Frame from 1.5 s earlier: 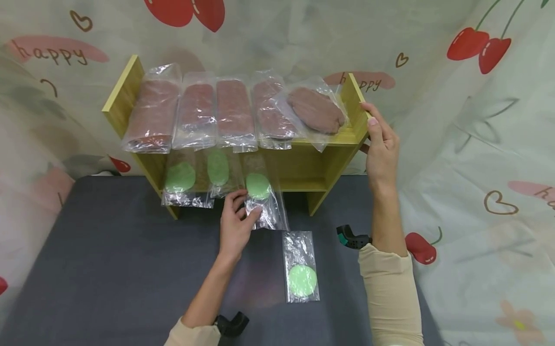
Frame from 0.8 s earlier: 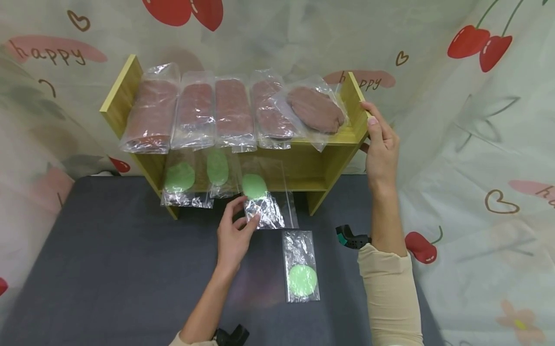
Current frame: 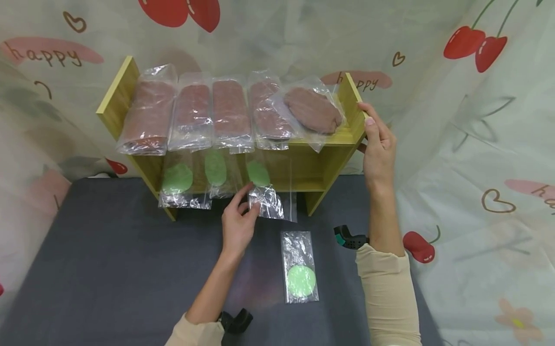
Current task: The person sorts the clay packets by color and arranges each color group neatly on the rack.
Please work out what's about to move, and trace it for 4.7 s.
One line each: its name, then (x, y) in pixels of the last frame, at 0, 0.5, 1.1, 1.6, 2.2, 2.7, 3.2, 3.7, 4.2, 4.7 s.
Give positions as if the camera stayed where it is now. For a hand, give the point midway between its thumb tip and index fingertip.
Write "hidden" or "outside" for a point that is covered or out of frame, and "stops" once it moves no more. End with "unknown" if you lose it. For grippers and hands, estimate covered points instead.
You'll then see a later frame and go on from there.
small green clay packet: (265, 185) (261, 180) (258, 182) (257, 180) stops
left hand: (257, 192) (256, 191) (254, 197) (253, 197) (248, 197) (242, 208) (254, 225) (273, 246) (285, 264) (291, 271)

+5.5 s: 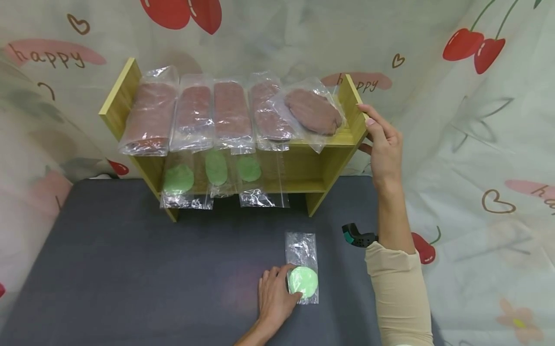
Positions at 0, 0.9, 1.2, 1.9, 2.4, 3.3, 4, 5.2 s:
large round green clay packet: (302, 270) (297, 261) (300, 262) (305, 248) (310, 239) (297, 198) (295, 180) (290, 172)
left hand: (297, 276) (293, 269) (297, 272) (300, 266) (302, 259) (291, 212) (292, 190) (283, 179)

